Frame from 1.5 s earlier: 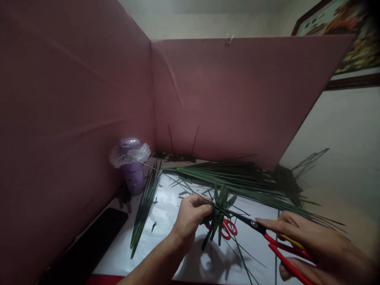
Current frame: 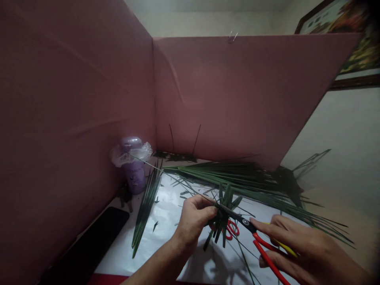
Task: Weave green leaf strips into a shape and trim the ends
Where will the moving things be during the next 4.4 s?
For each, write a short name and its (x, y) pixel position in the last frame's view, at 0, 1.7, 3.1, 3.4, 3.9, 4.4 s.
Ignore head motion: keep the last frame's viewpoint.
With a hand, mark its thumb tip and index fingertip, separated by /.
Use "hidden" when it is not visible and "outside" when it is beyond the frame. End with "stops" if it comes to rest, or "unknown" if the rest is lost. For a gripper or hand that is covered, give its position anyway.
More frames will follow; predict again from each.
woven green leaf shape: (223, 213) (219, 210) (227, 219) (228, 220) (227, 219) (228, 213)
large red and yellow scissors: (262, 237) hidden (249, 234) stops
left hand: (218, 210)/(219, 207) (213, 204)/(209, 203) (221, 208)/(222, 213) (221, 206)/(223, 215) (221, 206)/(223, 213) (215, 202)/(216, 207)

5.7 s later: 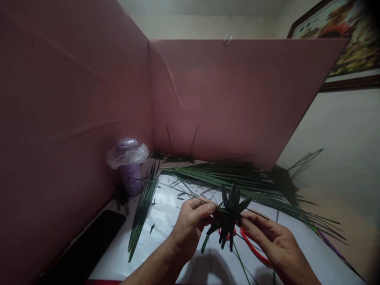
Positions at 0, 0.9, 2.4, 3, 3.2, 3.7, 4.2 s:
left hand: (214, 206)/(218, 209) (218, 210)/(222, 211) (219, 210)/(220, 209) (218, 209)/(218, 206) (218, 210)/(218, 202) (218, 212)/(220, 205) (219, 214)/(219, 208)
right hand: (242, 221)/(236, 220) (247, 225)/(247, 231) (238, 223)/(237, 235) (234, 226)/(234, 233) (234, 226)/(233, 232) (234, 226)/(236, 236) (232, 227)/(234, 236)

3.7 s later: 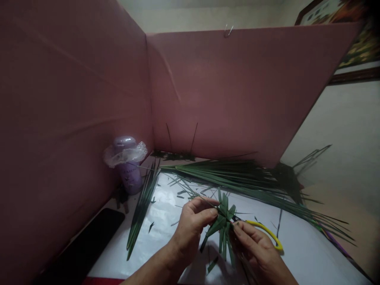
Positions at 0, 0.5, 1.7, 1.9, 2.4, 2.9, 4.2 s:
woven green leaf shape: (224, 219) (224, 220) (225, 223) (225, 223) (222, 222) (220, 221) (214, 221)
large red and yellow scissors: (251, 225) (251, 225) (251, 225) (251, 225) (251, 225) (249, 232) (269, 247)
left hand: (217, 212)/(218, 204) (217, 213)/(218, 207) (221, 215)/(223, 210) (220, 215)/(222, 209) (219, 213)/(219, 209) (218, 211)/(217, 207) (213, 218)/(217, 217)
right hand: (233, 227)/(235, 236) (232, 226)/(233, 237) (232, 229)/(226, 231) (231, 229)/(226, 228) (230, 231)/(225, 231) (249, 228)/(244, 228) (274, 255)/(256, 227)

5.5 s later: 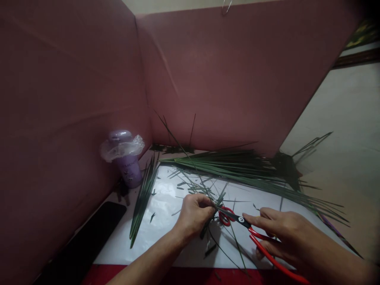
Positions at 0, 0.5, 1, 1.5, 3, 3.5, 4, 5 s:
large red and yellow scissors: (256, 233) (256, 234) (256, 236) (259, 229) (258, 235) hidden hidden (237, 215)
left hand: (212, 210)/(215, 209) (212, 210)/(215, 209) (213, 211)/(215, 210) (213, 212)/(214, 211) (213, 214)/(216, 212) (212, 214)/(215, 211) (210, 206)/(210, 201) (209, 203)/(211, 194)
right hand: (261, 234)/(240, 221) (265, 235)/(243, 222) (265, 237)/(248, 230) (264, 232)/(257, 231) (268, 234)/(257, 234) unknown

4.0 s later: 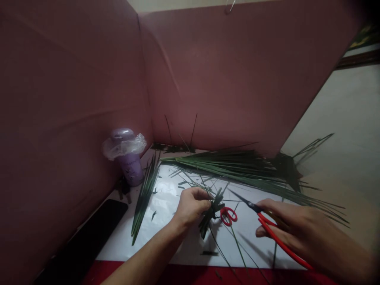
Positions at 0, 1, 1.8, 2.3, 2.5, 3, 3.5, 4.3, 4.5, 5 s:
woven green leaf shape: (213, 208) (218, 211) (221, 218) (223, 220) (225, 219) (225, 220) (226, 218) (225, 205) stops
left hand: (212, 205)/(211, 200) (211, 202)/(213, 193) (221, 212)/(213, 213) (220, 204)/(217, 212) (219, 201)/(216, 213) (220, 207)/(218, 210) (221, 208)/(221, 210) (218, 209)/(214, 204) (218, 208)/(213, 203) (218, 207)/(213, 197)

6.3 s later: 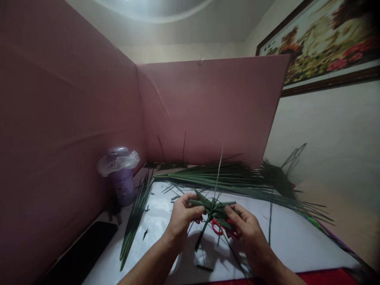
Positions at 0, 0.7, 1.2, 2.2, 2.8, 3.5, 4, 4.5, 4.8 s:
woven green leaf shape: (213, 210) (220, 204) (209, 210) (179, 193) (186, 203) stops
large red and yellow scissors: (230, 230) (230, 230) (230, 229) (230, 226) (224, 224) stops
left hand: (205, 208)/(201, 199) (212, 209)/(211, 221) (207, 204)/(207, 207) (181, 190)/(176, 191) (188, 198)/(183, 199) (189, 198)/(185, 196) stops
right hand: (225, 206)/(222, 212) (229, 203)/(228, 203) (222, 206)/(218, 213) (240, 247)/(221, 219) (223, 235)/(217, 217) (222, 233)/(215, 219) (222, 234)/(213, 217) (221, 235)/(213, 220) (221, 235)/(213, 221)

